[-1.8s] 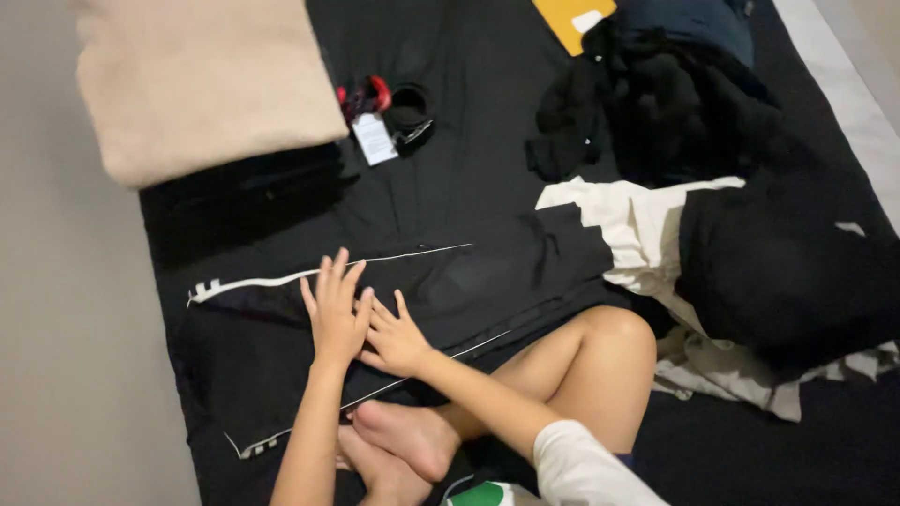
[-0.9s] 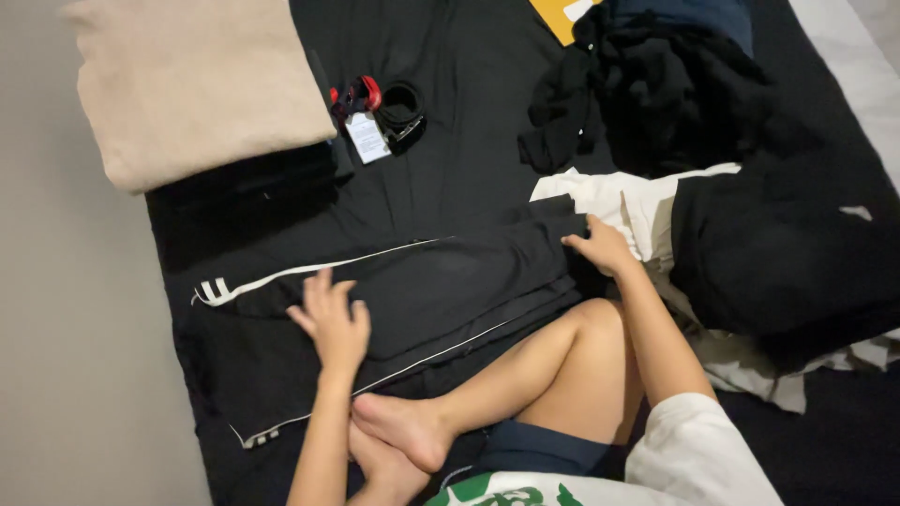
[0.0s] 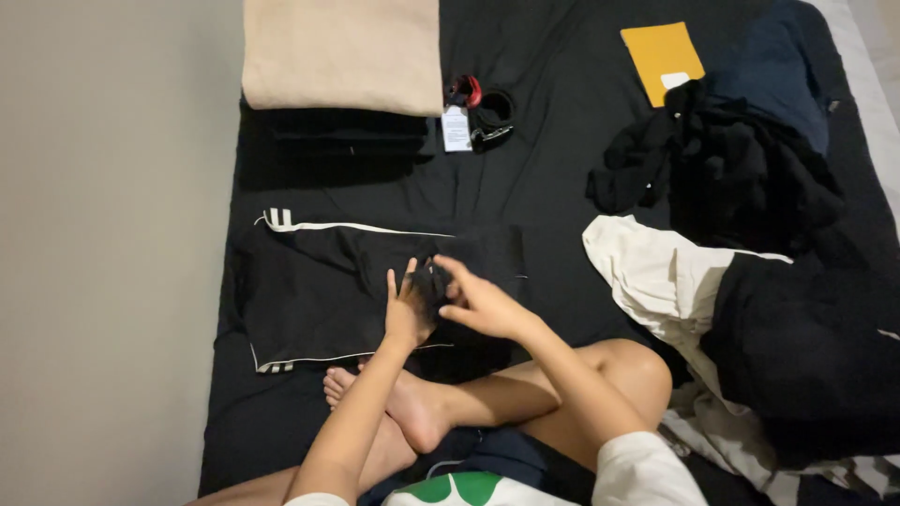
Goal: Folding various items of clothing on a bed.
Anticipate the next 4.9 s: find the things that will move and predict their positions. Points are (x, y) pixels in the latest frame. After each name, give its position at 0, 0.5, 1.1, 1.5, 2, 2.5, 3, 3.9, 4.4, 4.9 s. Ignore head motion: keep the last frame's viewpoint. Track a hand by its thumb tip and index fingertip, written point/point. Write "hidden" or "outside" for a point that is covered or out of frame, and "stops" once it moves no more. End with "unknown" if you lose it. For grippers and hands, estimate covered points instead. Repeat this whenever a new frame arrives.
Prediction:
black Adidas track jacket: (380, 292) (381, 301) (369, 295) (380, 301) (350, 297) (351, 296) (361, 290) (355, 303) (377, 292) (364, 293)
left hand: (436, 311)/(437, 269) (437, 305)/(426, 271) (417, 290)/(394, 257) (411, 285)/(391, 253) (416, 266)/(397, 252) (438, 284)/(428, 260) (447, 296)/(428, 263) (461, 302)/(458, 284) (340, 254)/(324, 264) (308, 248)/(295, 253)
right hand: (447, 309)/(445, 256) (456, 306)/(470, 263) (498, 322)/(474, 281) (571, 293)/(578, 249) (420, 306)/(417, 271) (447, 307)/(446, 269) (476, 296)/(479, 278) (454, 267)/(458, 230) (388, 339)/(386, 298) (395, 322)/(396, 296)

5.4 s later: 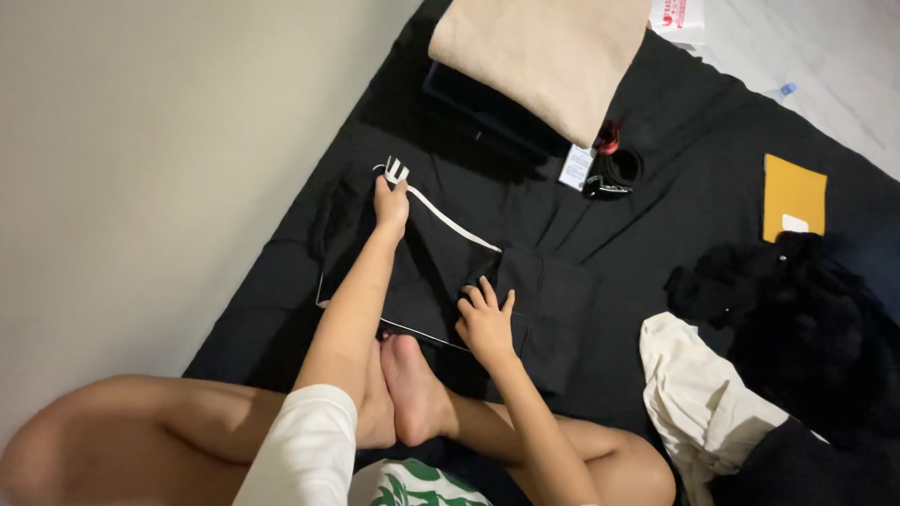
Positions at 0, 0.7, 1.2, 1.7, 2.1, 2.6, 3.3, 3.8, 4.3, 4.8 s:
black Adidas track jacket: (447, 274) (441, 277) (448, 272) (455, 281) (508, 284) (489, 266) (477, 267) (496, 280) (484, 257) (542, 314)
left hand: (403, 178)/(397, 172) (434, 227)/(432, 191) (481, 318)/(503, 292) (544, 315)/(533, 286) (568, 290)/(574, 278) (467, 258)/(447, 235) (430, 254)/(407, 240) (488, 268)/(480, 250) (440, 237)/(473, 239) (491, 281)/(495, 273)
right hand: (462, 320)/(462, 308) (456, 282)/(467, 244) (558, 300)/(589, 281) (580, 344)/(579, 328) (586, 325)/(622, 298) (491, 296)/(508, 272) (456, 285)/(481, 251) (536, 313)/(557, 306) (466, 350)/(485, 321) (520, 373)/(509, 348)

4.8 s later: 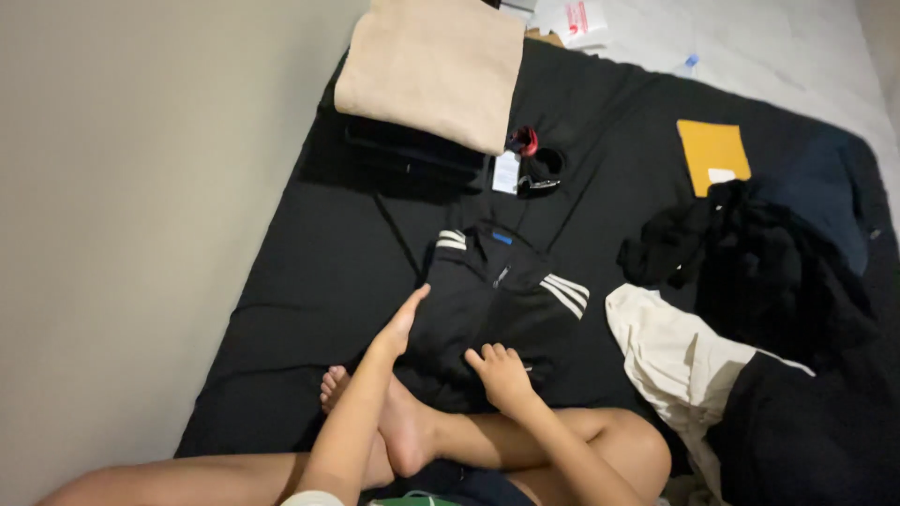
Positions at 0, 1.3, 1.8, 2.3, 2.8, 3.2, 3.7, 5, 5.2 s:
left hand: (434, 294)/(443, 287) (478, 233)/(476, 224) (451, 250)/(461, 248) (452, 265)/(457, 235) (458, 270)/(459, 244) (443, 270)/(439, 244) (464, 277)/(453, 242) (502, 312)/(517, 304) (504, 310)/(519, 301)
right hand: (487, 374)/(471, 353) (559, 259)/(557, 251) (562, 285)/(566, 273) (542, 290)/(544, 275) (550, 267)/(537, 275) (541, 292)/(542, 277) (534, 295)/(545, 265) (466, 331)/(470, 347) (472, 339)/(479, 350)

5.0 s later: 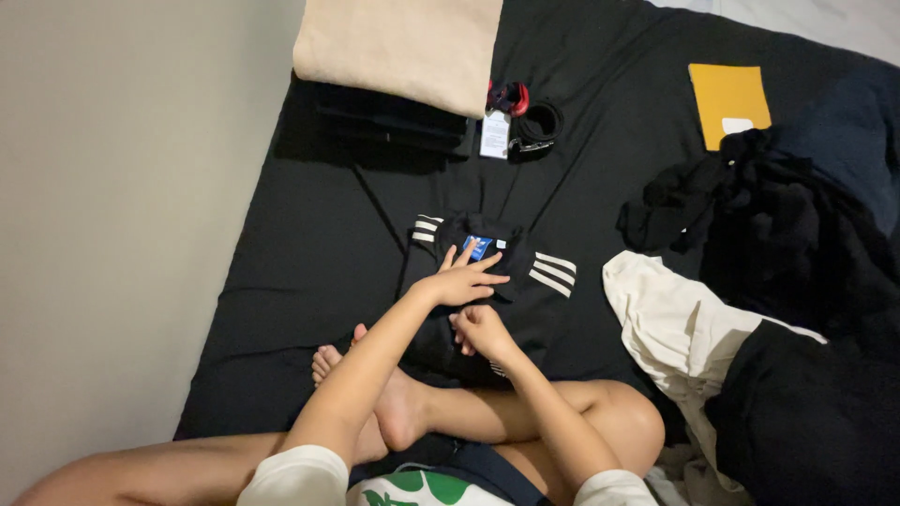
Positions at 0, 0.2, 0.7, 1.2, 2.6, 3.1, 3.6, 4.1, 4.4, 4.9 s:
black Adidas track jacket: (478, 302) (478, 301) (469, 297) (469, 307) (497, 297) (478, 279) outside (384, 3) outside (390, 1)
left hand: (489, 294)/(506, 283) (491, 292)/(507, 281) (472, 203)/(475, 193) (440, 223)/(444, 215) (444, 300)/(429, 284) (413, 287)/(424, 274) outside (299, 9)/outside (378, 2)/outside outside
right hand: (452, 315)/(456, 331) (457, 325)/(466, 335) (532, 215)/(539, 218) (545, 248)/(541, 238) (543, 316)/(553, 301) (522, 306)/(523, 292) outside (430, 21)/outside (385, 24)/outside (373, 14)/outside

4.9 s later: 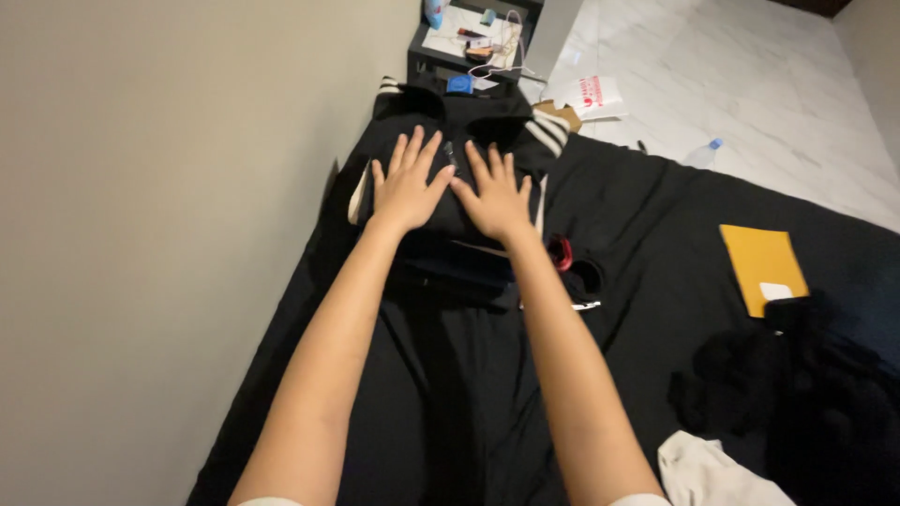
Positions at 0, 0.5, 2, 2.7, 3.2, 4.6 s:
black Adidas track jacket: (453, 166) (456, 201) stops
white T-shirt: (714, 475) (714, 475) (771, 459) (552, 414) (539, 439) (530, 493)
left hand: (452, 172)/(436, 133) (468, 277)/(463, 232) (510, 474)/(511, 436) (491, 406)/(480, 373) (491, 422)/(497, 388) (504, 462)/(510, 435)
right hand: (451, 184)/(470, 142) (509, 375)/(515, 333) (774, 455)/(781, 442) (507, 450)/(507, 405) (541, 436)/(540, 427) (553, 443)/(539, 423)

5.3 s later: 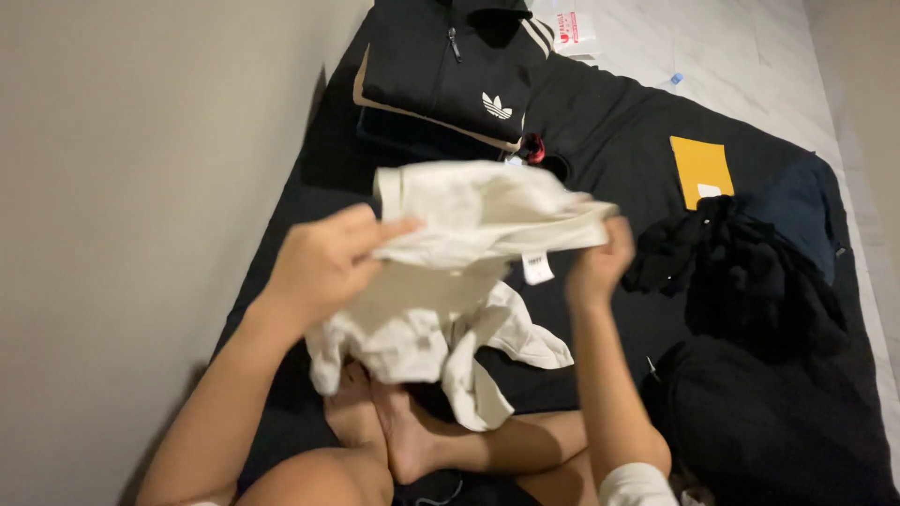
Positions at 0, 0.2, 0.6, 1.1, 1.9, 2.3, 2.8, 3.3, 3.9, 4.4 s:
white T-shirt: (457, 274) (491, 282) (475, 315) (434, 313) (446, 292) (448, 292) (447, 304) (452, 310) (441, 314) (469, 315)
left hand: (387, 271)/(420, 236) (376, 225)/(389, 201) (353, 271)/(365, 261) (372, 277)/(358, 257) (391, 318)/(388, 304) (377, 315)/(359, 300) (379, 293)/(351, 285) (365, 271)/(385, 272) (332, 274)/(353, 275) (328, 253)/(329, 236)
right hand: (584, 222)/(582, 227) (641, 239)/(655, 241) (615, 316)/(652, 275) (516, 297)/(535, 280) (512, 338)/(542, 313) (511, 350)/(526, 327) (544, 346)/(552, 342) (541, 324)/(535, 322) (488, 340)/(476, 334) (668, 319)/(652, 299)

